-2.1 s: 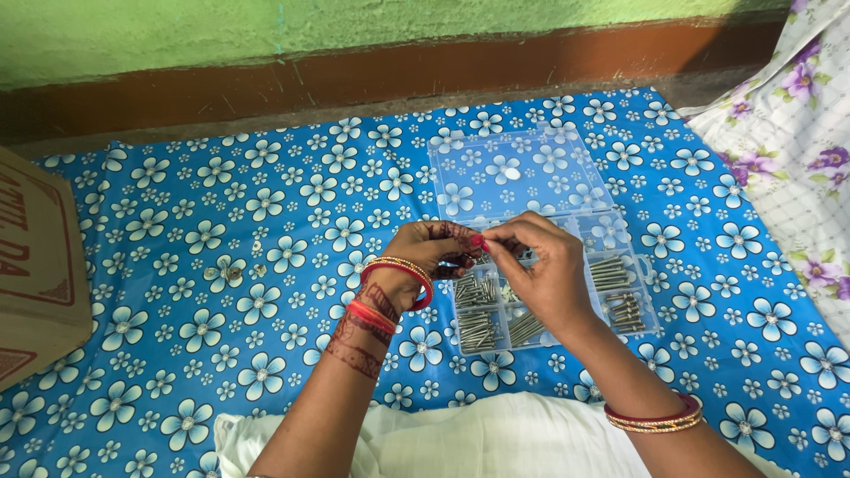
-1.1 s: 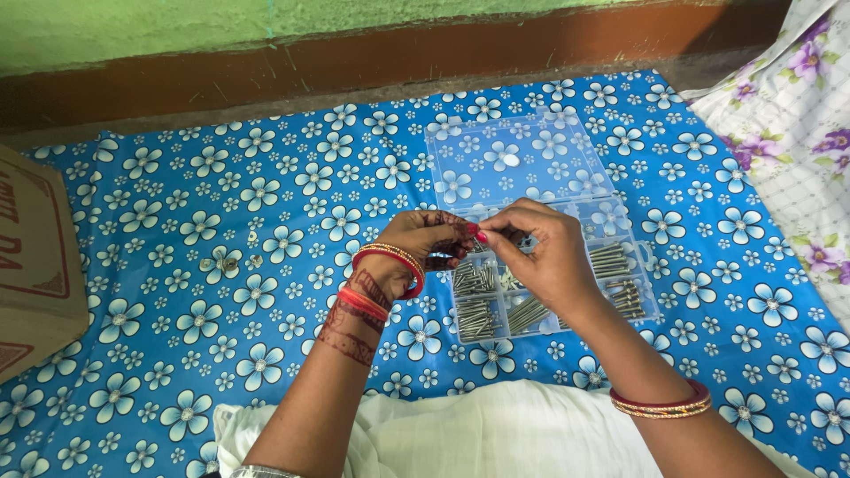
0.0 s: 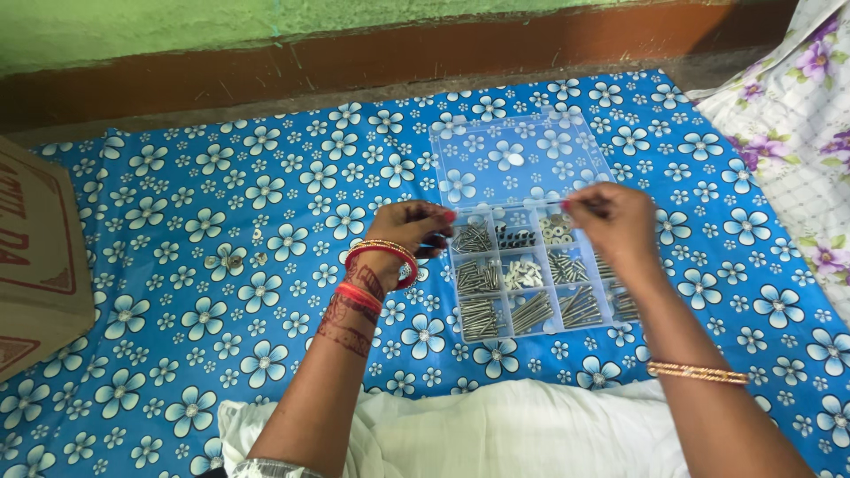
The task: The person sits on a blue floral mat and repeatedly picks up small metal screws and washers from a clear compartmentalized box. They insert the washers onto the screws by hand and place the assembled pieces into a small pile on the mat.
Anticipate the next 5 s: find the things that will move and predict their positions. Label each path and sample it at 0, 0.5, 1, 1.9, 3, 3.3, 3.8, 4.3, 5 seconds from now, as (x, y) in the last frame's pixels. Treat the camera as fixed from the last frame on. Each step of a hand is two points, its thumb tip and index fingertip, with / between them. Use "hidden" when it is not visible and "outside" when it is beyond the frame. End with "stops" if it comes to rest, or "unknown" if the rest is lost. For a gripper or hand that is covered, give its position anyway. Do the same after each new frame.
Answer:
small metal screw: hidden hidden (563, 189) (479, 228) (477, 226) (477, 226) (478, 228) (476, 228) (477, 218)
left hand: (448, 220)/(449, 220) (396, 252)/(399, 245) (404, 246)/(400, 242) (474, 232)/(467, 196) (464, 226)/(467, 226) (462, 224)/(467, 225) (469, 225)/(466, 227) (462, 225)/(467, 226) (465, 221)/(459, 225)
right hand: (565, 204)/(566, 201) (612, 209)/(613, 210) (567, 194)/(564, 188) (489, 231)/(488, 224) (486, 231)/(483, 219) (487, 229)/(483, 219) (485, 231)/(483, 220) (486, 232)/(483, 222) (494, 226)/(490, 217)

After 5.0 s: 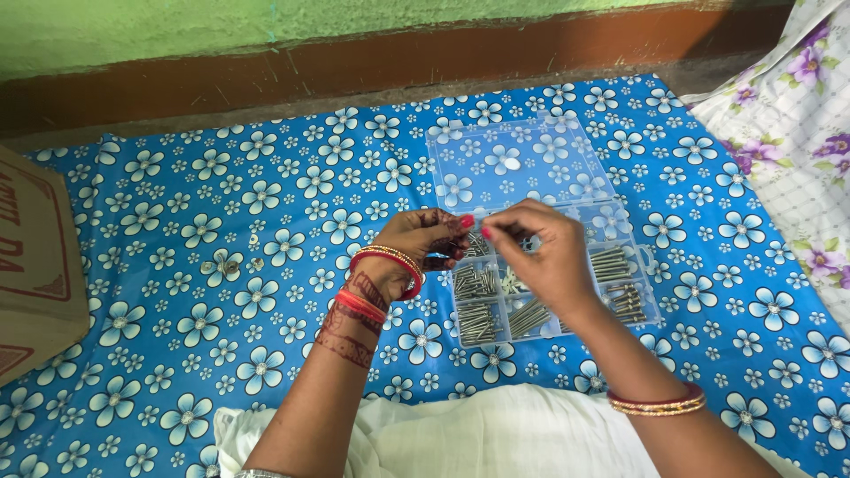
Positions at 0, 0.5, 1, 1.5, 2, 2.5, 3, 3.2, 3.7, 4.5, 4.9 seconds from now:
small metal screw: hidden hidden (556, 203) (482, 221) (480, 221) (482, 225) (480, 226) (480, 226) (481, 230) (478, 229) (478, 224)
left hand: (464, 227)/(458, 231) (397, 280)/(384, 271) (393, 248)/(390, 248) (478, 226)/(470, 220) (471, 218)/(468, 199) (468, 224)/(470, 226) (466, 223)/(473, 224) (468, 221)/(470, 225) (469, 226)/(468, 228) stops
right hand: (492, 233)/(488, 224) (606, 221)/(611, 221) (560, 210)/(560, 201) (490, 223)/(484, 214) (489, 228)/(485, 219) (490, 227)/(485, 213) (489, 229)/(486, 216) (489, 229)/(486, 215) (487, 234)/(484, 222) (484, 235)/(482, 221) (492, 230)/(488, 221)

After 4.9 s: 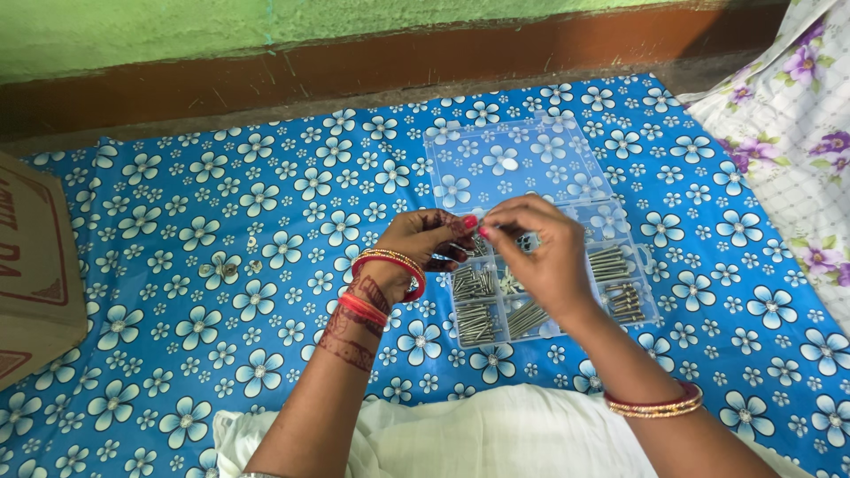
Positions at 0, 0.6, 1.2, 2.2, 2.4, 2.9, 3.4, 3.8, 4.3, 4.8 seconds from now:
small metal screw: hidden hidden (596, 195) (523, 205) (512, 207) (474, 226) (486, 218) (484, 218) (481, 223) (479, 225)
left hand: (468, 225)/(466, 234) (413, 303)/(385, 275) (371, 264)/(362, 262) (399, 266)/(392, 263) (398, 246)/(392, 246) (466, 223)/(463, 196) (479, 215)/(484, 212) (472, 219)/(476, 222) (471, 224)/(473, 228) (470, 224)/(472, 228)
right hand: (491, 232)/(487, 223) (597, 232)/(602, 231) (601, 199)/(598, 195) (528, 213)/(525, 201) (517, 216)/(512, 205) (487, 234)/(480, 221) (495, 223)/(493, 214) (493, 223)/(489, 213) (491, 229)/(489, 217) (489, 232)/(487, 221)

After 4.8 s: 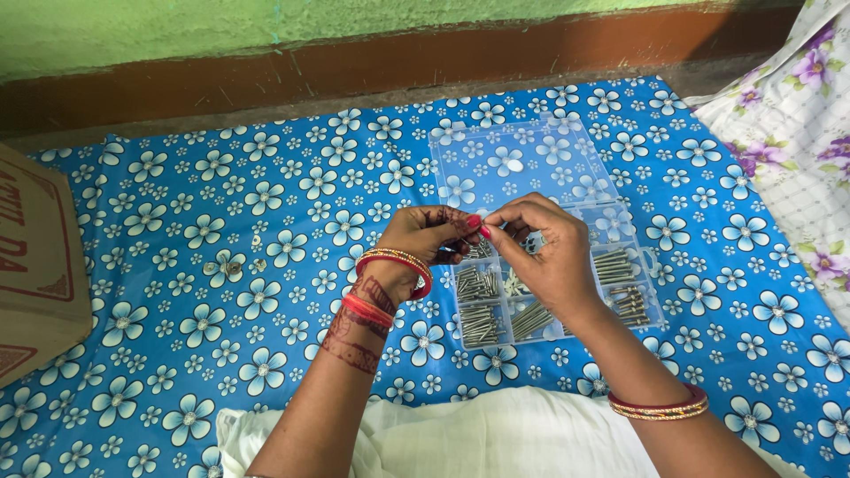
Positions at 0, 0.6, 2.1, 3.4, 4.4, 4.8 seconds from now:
left hand: (471, 223)/(473, 227) (470, 222)/(470, 227) (468, 225)/(453, 197) (468, 221)/(474, 222) (469, 226)/(469, 229) (463, 229)/(459, 230)
right hand: (491, 232)/(489, 220) (492, 231)/(488, 221) (481, 237)/(476, 225) (492, 224)/(488, 213) (487, 232)/(485, 221) (520, 215)/(521, 208)

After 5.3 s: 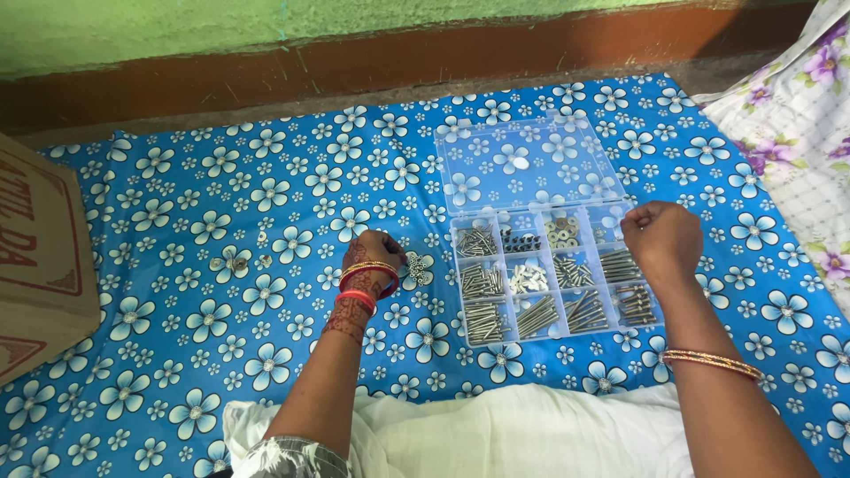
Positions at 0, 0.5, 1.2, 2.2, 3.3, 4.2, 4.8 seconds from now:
small metal screw: hidden (559, 202) (481, 229) (482, 226) (469, 220) hidden hidden
small metal screw: hidden hidden hidden hidden hidden (547, 209) (503, 226)
left hand: (402, 258)/(402, 257) (402, 275)/(397, 268) (471, 230)/(463, 201) (473, 223)/(470, 226) (462, 222)/(457, 226) (401, 260)/(406, 256) (400, 270)/(394, 265)
right hand: (625, 221)/(629, 220) (562, 205)/(563, 199) (491, 231)/(487, 221) (489, 228)/(489, 219) (541, 214)/(543, 208) (549, 216)/(554, 211) (507, 232)/(508, 226)

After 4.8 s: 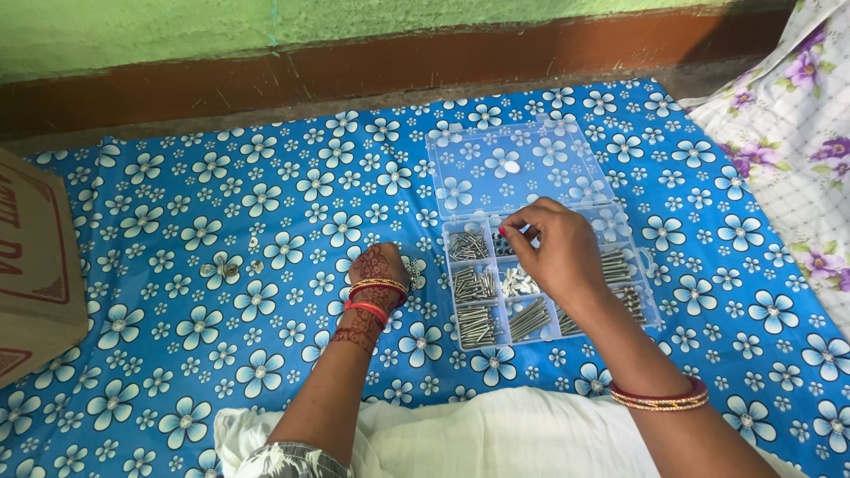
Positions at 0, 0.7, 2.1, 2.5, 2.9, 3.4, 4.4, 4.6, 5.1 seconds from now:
small metal screw: (501, 227) (474, 235) (477, 234) (478, 233) (474, 235) (429, 238) hidden hidden hidden
small metal screw: hidden hidden hidden hidden hidden hidden (500, 221) (479, 236) (479, 240)
left hand: (398, 271)/(392, 267) (467, 234)/(460, 214) (468, 233)/(466, 236) (466, 231)/(465, 234) (465, 232)/(466, 234) (430, 236)/(424, 236) (439, 240)/(434, 235) (475, 240)/(472, 236) (473, 237)/(462, 214)
right hand: (505, 233)/(505, 227) (483, 238)/(478, 228) (486, 238)/(481, 226) (484, 237)/(485, 227) (481, 239)/(481, 231) (599, 213)/(608, 211) (507, 226)/(503, 219) (489, 238)/(482, 226) (486, 242)/(485, 236)

